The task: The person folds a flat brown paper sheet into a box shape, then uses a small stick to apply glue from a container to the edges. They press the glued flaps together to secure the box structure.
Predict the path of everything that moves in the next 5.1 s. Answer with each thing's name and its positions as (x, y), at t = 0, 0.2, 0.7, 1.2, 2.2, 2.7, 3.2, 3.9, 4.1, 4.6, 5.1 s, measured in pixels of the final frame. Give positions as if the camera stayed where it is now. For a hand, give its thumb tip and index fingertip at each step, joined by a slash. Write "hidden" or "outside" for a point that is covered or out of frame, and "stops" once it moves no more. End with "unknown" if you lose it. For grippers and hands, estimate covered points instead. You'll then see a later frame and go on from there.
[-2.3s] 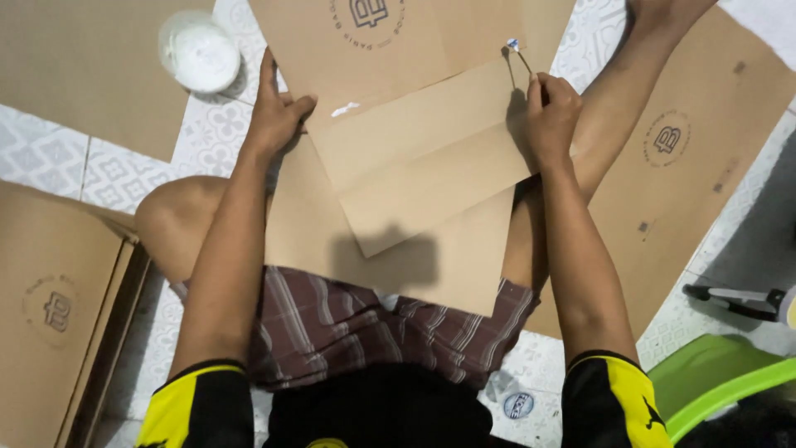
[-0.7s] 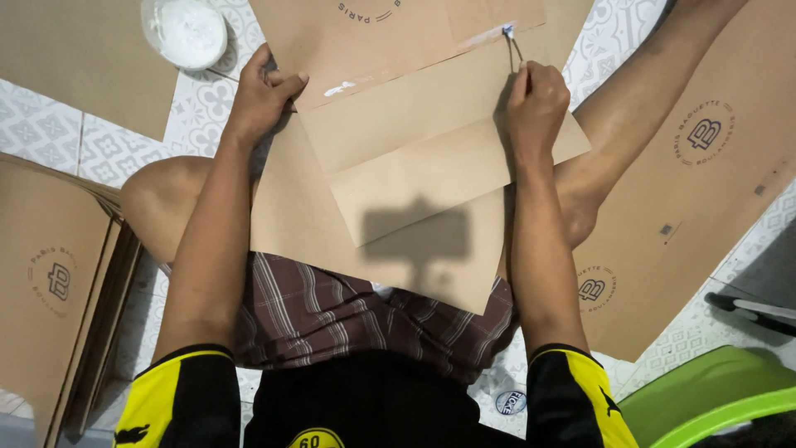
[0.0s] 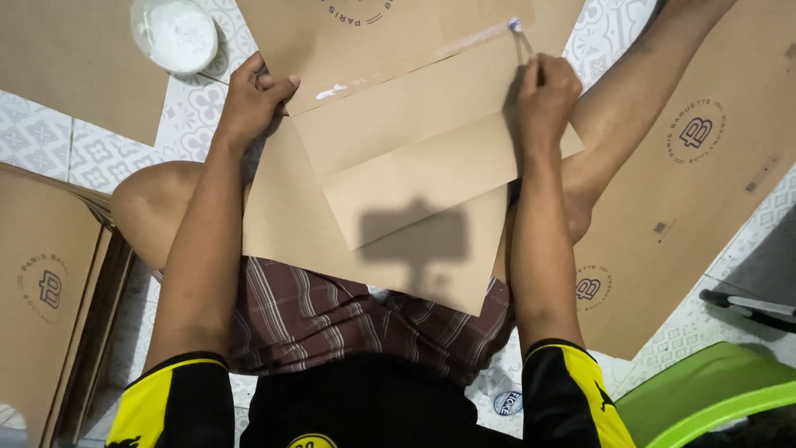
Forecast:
small glue stick with blue tip: (525, 42) (514, 47) (538, 37) (472, 63) (456, 70) (460, 69) (461, 68) (500, 53) (537, 41) (531, 43) (538, 38)
right hand: (538, 61)/(534, 72) (526, 65)/(523, 70) (550, 53)/(547, 54) (482, 83)/(483, 97) (477, 92)/(468, 99) (475, 89)/(469, 99) (478, 88)/(471, 101) (512, 67)/(504, 71) (549, 57)/(539, 61) (544, 62)/(534, 64) (550, 55)/(540, 75)

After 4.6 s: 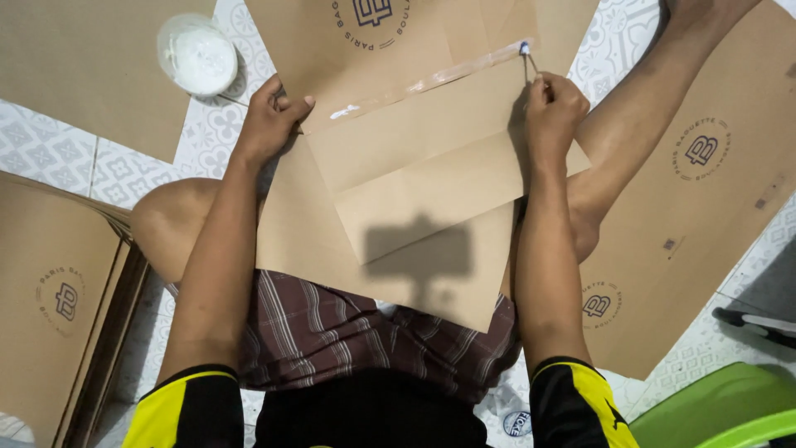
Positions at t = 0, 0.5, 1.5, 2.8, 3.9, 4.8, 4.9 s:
small glue stick with blue tip: (532, 63) (539, 59) (397, 116) (383, 106) (335, 122) (314, 129) (350, 118)
creased brown paper sheet with logo: (422, 85) (422, 82) (418, 83) (397, 81) (405, 78) (396, 82) (397, 81)
left hand: (311, 99)/(309, 84) (311, 99)/(310, 81) (309, 99)/(309, 81) (298, 95)/(302, 74) stops
right hand: (545, 81)/(536, 83) (551, 75)/(542, 94) (409, 134)/(404, 137) (394, 125)/(388, 127) (347, 140)/(343, 136) (333, 143)/(327, 145) (363, 134)/(360, 133)

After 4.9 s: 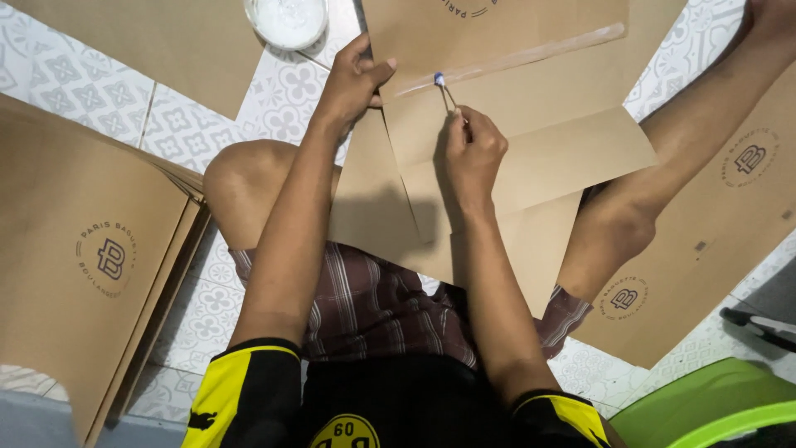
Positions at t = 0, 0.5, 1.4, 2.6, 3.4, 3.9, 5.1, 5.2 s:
small glue stick with blue tip: (449, 96) (418, 108) (405, 111) (401, 110) (395, 112) (412, 109) (451, 97) (473, 91)
right hand: (461, 115)/(456, 113) (431, 127)/(421, 126) (415, 131)/(413, 130) (422, 125)/(415, 121) (411, 128)/(403, 128) (429, 126)/(424, 120) (465, 112)/(462, 108) (488, 107)/(485, 102)

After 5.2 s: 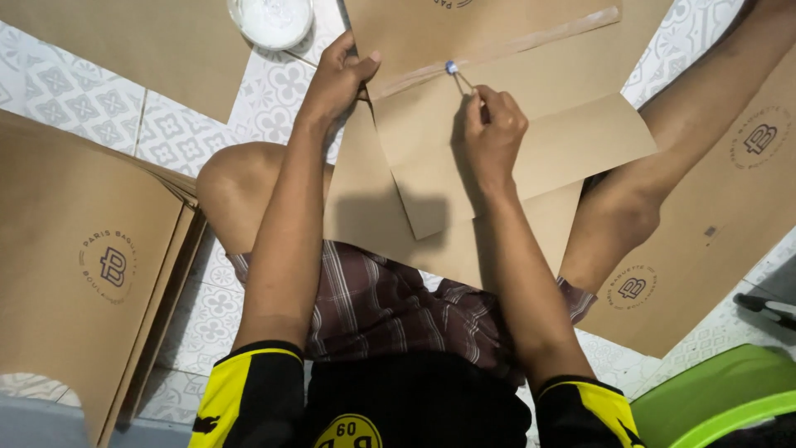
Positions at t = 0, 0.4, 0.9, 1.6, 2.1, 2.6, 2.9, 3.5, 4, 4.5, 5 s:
small glue stick with blue tip: (463, 80) (542, 55) (636, 21) (627, 21) (630, 29) (618, 37) (595, 41) (452, 80) (383, 102) stops
left hand: (380, 56)/(383, 38) (378, 55)/(379, 34) (382, 54)/(364, 56) (384, 54)/(368, 55) (382, 54)/(366, 56) (382, 54)/(368, 55) (383, 53)/(378, 48) (378, 56)/(379, 30) (374, 54)/(377, 34) stops
right hand: (479, 95)/(475, 91) (560, 69)/(555, 67) (659, 34)/(651, 30) (644, 37)/(639, 37) (651, 40)/(640, 51) (641, 51)/(632, 56) (614, 53)/(608, 50) (467, 92)/(462, 88) (395, 115)/(388, 114) (389, 118)/(390, 116) (391, 121)/(388, 118)

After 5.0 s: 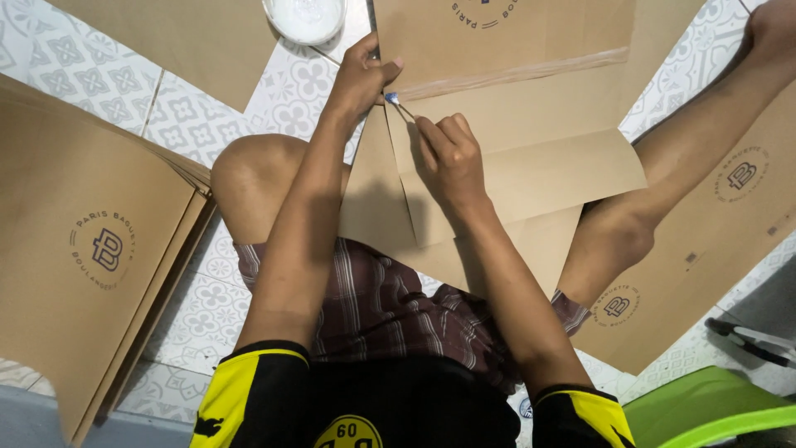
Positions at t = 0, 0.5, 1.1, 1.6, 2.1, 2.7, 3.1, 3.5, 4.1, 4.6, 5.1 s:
small glue stick with blue tip: (404, 109) (415, 111) (327, 14) stops
creased brown paper sheet with logo: (506, 73) (507, 73) (504, 70) (511, 58) (531, 52) (565, 92) (538, 56) (532, 52) (532, 54) (530, 54) (524, 57)
left hand: (398, 62)/(402, 39) (397, 64)/(401, 39) (402, 90)/(375, 25) (397, 102)/(368, 14) (425, 204)/(451, 176) (419, 108)/(423, 69) (410, 83)/(404, 26) (414, 72)/(404, 25) (410, 51)/(408, 22) (404, 35)/(400, 17) (398, 36)/(393, 24)
right hand: (417, 125)/(415, 122) (428, 124)/(427, 123) (333, 35)/outside (627, 162)/(616, 136) (618, 189)/(608, 163) (643, 152)/(665, 132) (597, 124)/(645, 104) (596, 118)/(628, 109) (627, 109)/(632, 107) stops

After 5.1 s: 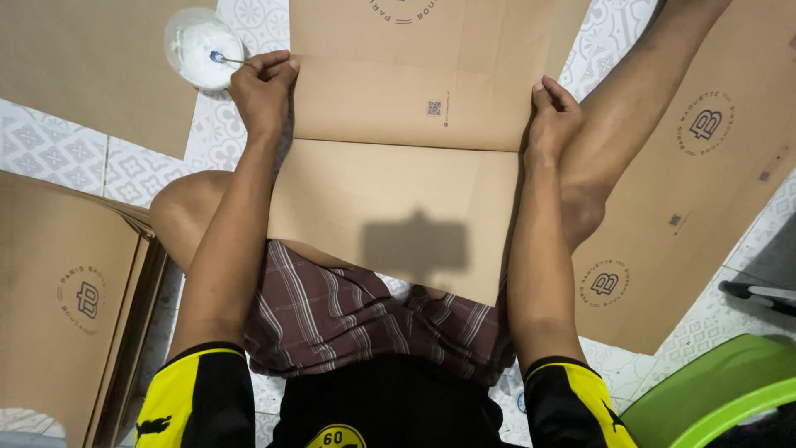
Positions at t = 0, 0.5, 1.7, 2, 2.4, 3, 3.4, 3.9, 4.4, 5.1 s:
left hand: (294, 65)/(288, 56) (295, 63)/(290, 53) (302, 64)/(294, 42) (303, 100)/(333, 55) (356, 102)/(362, 65) (366, 117)/(363, 57) (369, 118)/(364, 56) (370, 114)/(364, 55) (359, 96)/(364, 56) (366, 112)/(361, 57)
right hand: (539, 85)/(544, 78) (538, 89)/(546, 79) (544, 88)/(551, 79) (544, 86)/(550, 76) (544, 86)/(550, 77) (548, 87)/(548, 76) (548, 86)/(550, 76) (547, 82)/(555, 68) (354, 95)/(361, 60) (380, 104)/(376, 70)

